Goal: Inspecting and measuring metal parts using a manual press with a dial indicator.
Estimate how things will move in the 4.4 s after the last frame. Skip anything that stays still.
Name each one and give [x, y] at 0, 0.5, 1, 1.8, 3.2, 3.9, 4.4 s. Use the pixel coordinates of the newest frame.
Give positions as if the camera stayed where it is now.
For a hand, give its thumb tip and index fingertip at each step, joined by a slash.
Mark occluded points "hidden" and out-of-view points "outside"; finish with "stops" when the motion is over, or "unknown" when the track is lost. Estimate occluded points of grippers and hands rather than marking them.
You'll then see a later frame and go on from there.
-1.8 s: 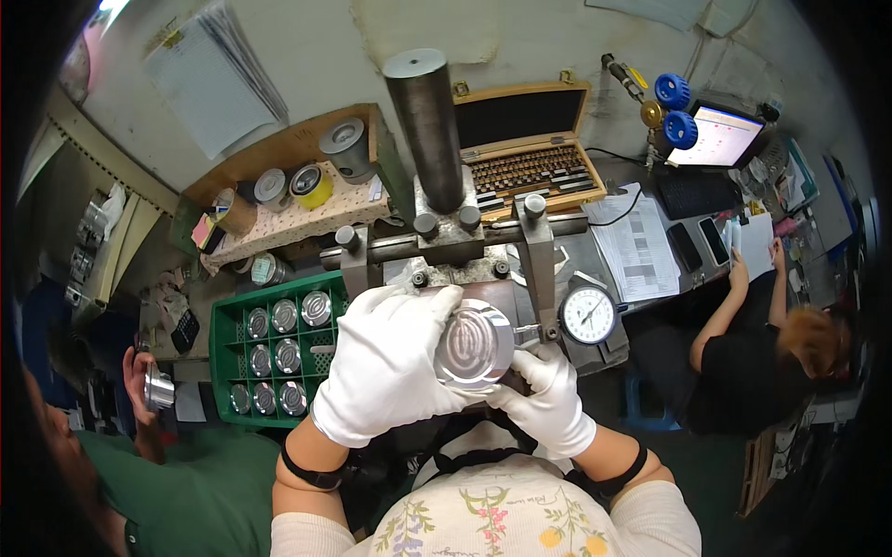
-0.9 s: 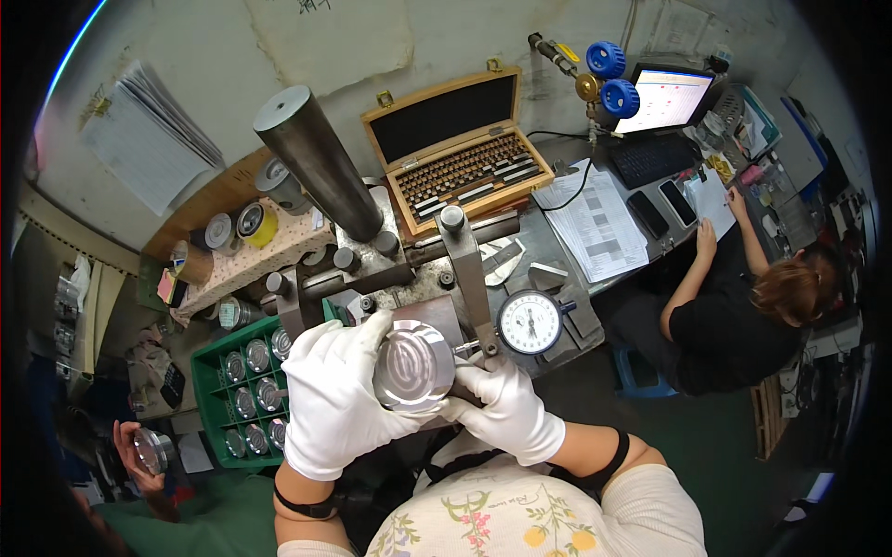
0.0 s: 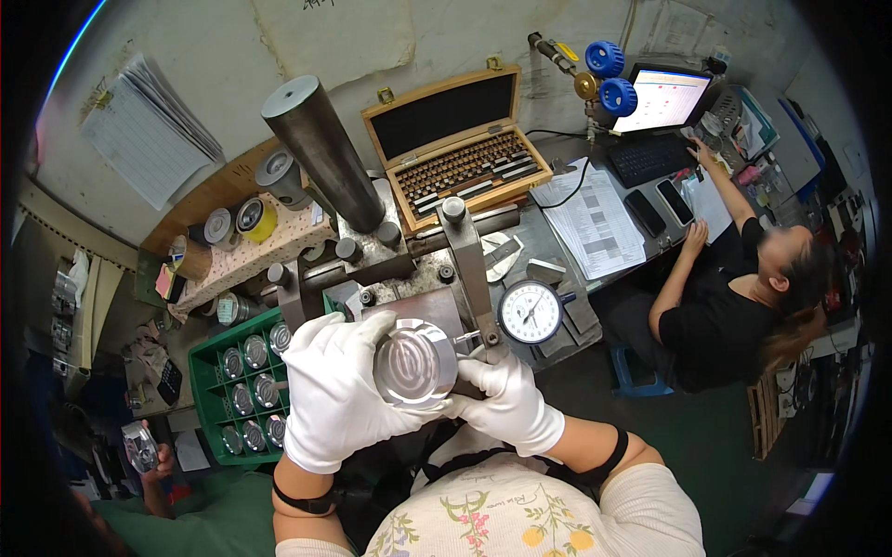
left hand: [442, 403]/[392, 318] [441, 393]/[388, 310] [440, 391]/[388, 307] [436, 385]/[386, 305] [193, 429]/[172, 436] [301, 402]/[292, 400] [362, 408]/[349, 399]
right hand: [436, 404]/[437, 366] [431, 403]/[438, 362] [431, 401]/[439, 360] [431, 395]/[440, 358] [451, 463]/[461, 466] [460, 458]/[470, 454] [476, 442]/[474, 438]

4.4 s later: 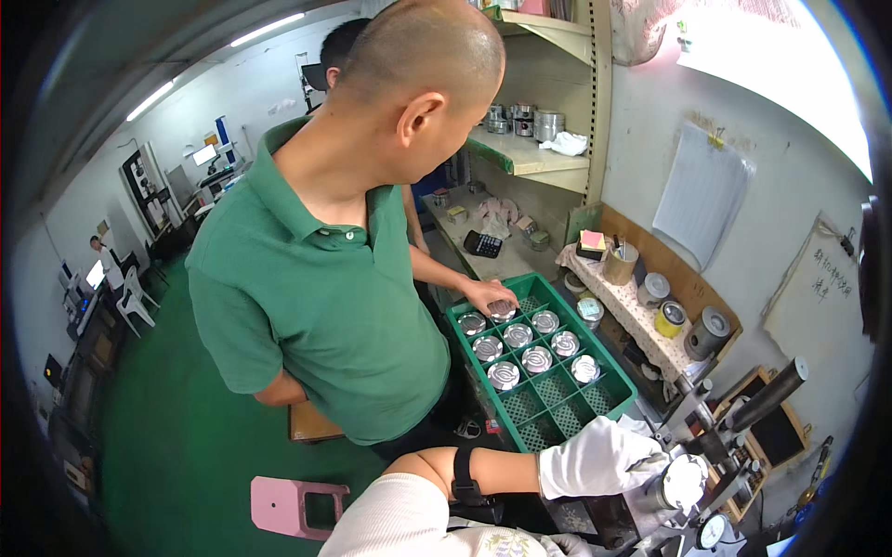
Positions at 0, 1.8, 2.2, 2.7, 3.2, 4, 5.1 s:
shiny aluminium piston: [679, 483] [661, 487] [653, 493] [659, 485] [662, 483] [676, 478] [676, 478]
left hand: [657, 463]/[652, 452] [651, 498]/[699, 455] [642, 508]/[691, 459] [645, 498]/[696, 455] [650, 499]/[697, 454] [632, 448]/[608, 459] [666, 455]/[670, 465]
right hand: [544, 541]/[540, 539] [623, 513]/[654, 500] [613, 517]/[647, 510] [620, 510]/[648, 502] [623, 508]/[650, 499] [697, 492]/[708, 484] [705, 379]/[722, 396]

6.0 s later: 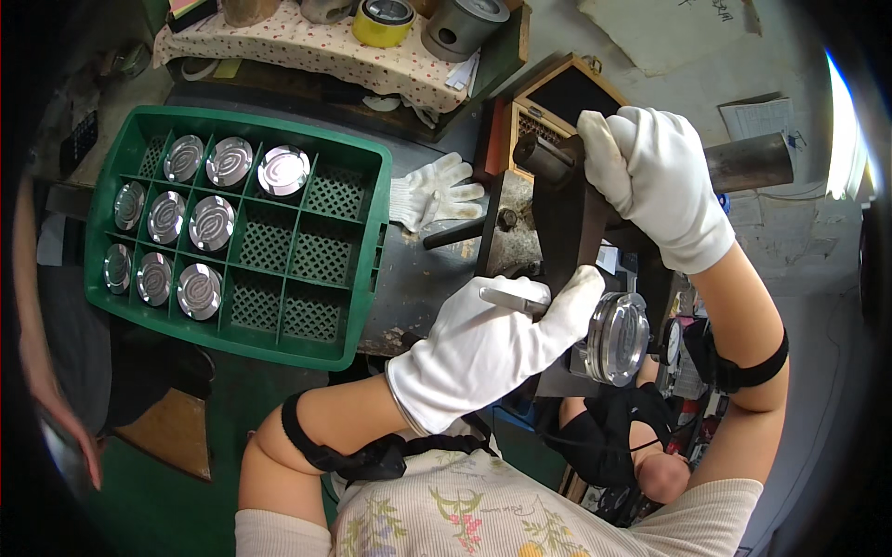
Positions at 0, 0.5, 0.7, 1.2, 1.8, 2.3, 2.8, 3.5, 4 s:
left hand: [540, 323]/[561, 303] [588, 284]/[574, 305] [578, 297]/[572, 294] [453, 264]/[444, 315] [421, 223]/[408, 285] [416, 252]/[411, 305] [448, 304]/[410, 359] [584, 352]/[621, 323] [597, 364]/[625, 308]
right hand: [568, 134]/[607, 156] [577, 118]/[603, 165] [569, 132]/[608, 158] [524, 141]/[525, 142] [481, 108]/[476, 108] [498, 119]/[492, 115] [487, 101]/[510, 102] [560, 489]/[563, 465] [533, 486]/[539, 474]

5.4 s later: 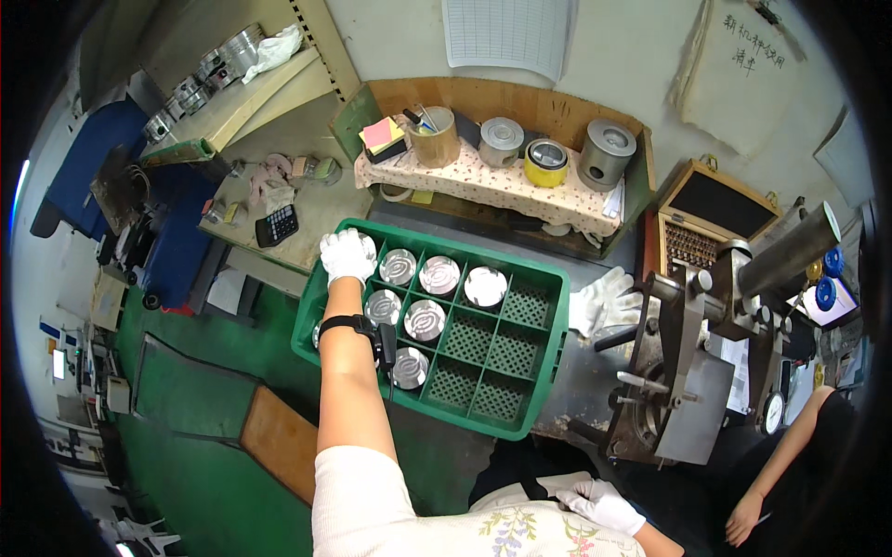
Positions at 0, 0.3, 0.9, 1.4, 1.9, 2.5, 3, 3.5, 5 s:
shiny aluminium piston: [361, 251] [357, 250] [412, 274] stops
dark rectangular steel block: [717, 428] [717, 428] [717, 428] [717, 428] [709, 416] [699, 408] [704, 409] [734, 464] [686, 427]
left hand: [373, 259]/[354, 233] [366, 270]/[356, 244] [415, 216]/[420, 207] [400, 214]/[412, 206] [522, 450]/[514, 430] [607, 509]/[597, 484] [610, 510]/[603, 485] [630, 523]/[618, 509] [627, 452]/[622, 412]
right hand: [560, 495]/[563, 509] [560, 487]/[559, 490] [559, 482]/[549, 481] [640, 475]/[638, 480] [708, 401]/[713, 404] [677, 416]/[709, 405] [683, 420]/[712, 405] [703, 487]/[727, 440] [658, 459]/[698, 410]

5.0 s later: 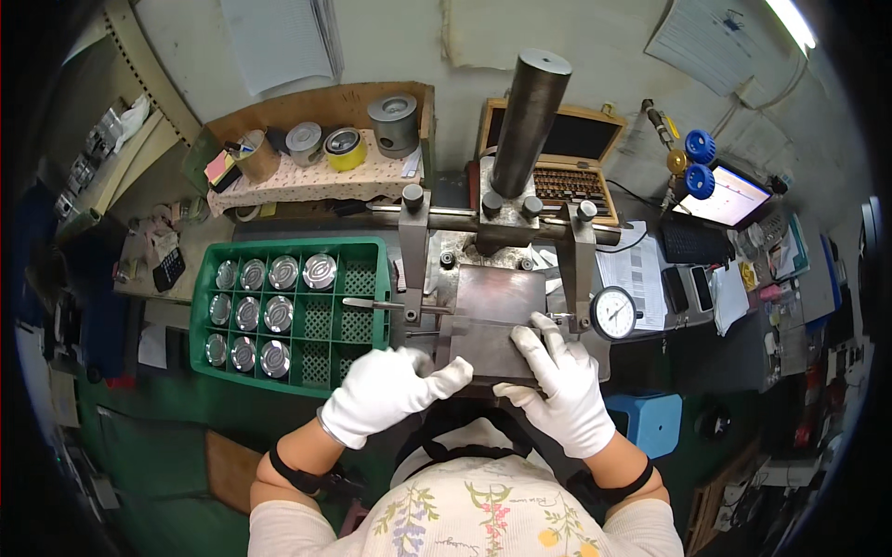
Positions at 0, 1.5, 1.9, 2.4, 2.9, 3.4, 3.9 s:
dark rectangular steel block: [495, 348] [503, 323] [503, 320] stops
long steel gauge block: hidden [642, 288] [544, 342] [501, 312] stops
left hand: [453, 387]/[438, 348] [476, 367]/[467, 285] [454, 377]/[441, 309] [443, 407]/[427, 377] [480, 332]/[485, 298] [470, 322]/[481, 304] [458, 321]/[479, 301]
right hand: [497, 390]/[516, 330] [642, 287]/[648, 282] [540, 356]/[553, 335] [503, 329]/[517, 307] [529, 365]/[553, 331] [498, 365]/[525, 329] [494, 366]/[532, 324]

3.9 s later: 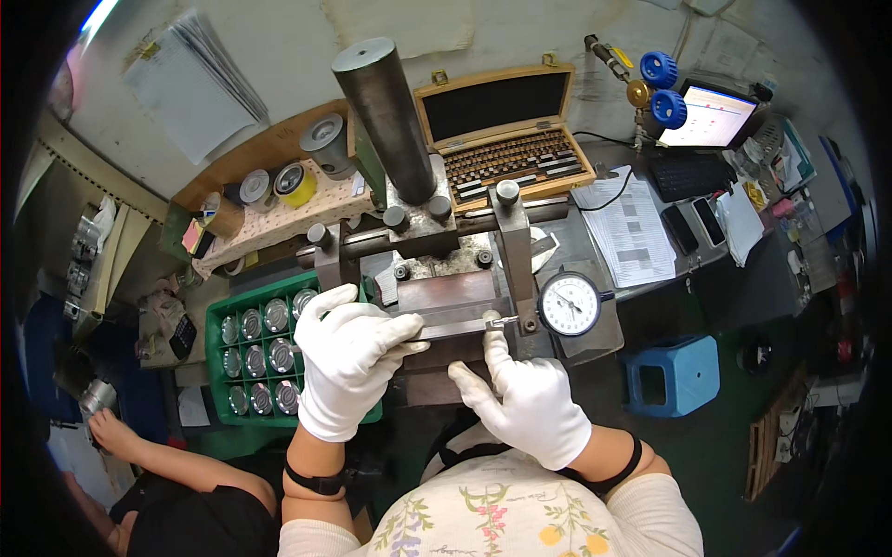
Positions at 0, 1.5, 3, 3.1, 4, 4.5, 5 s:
right hand: [458, 379]/[492, 326] [565, 342]/[585, 311] [458, 392]/[483, 332] [458, 393]/[483, 331] [459, 390]/[487, 329] [471, 394]/[478, 347] [544, 340]/[571, 266]

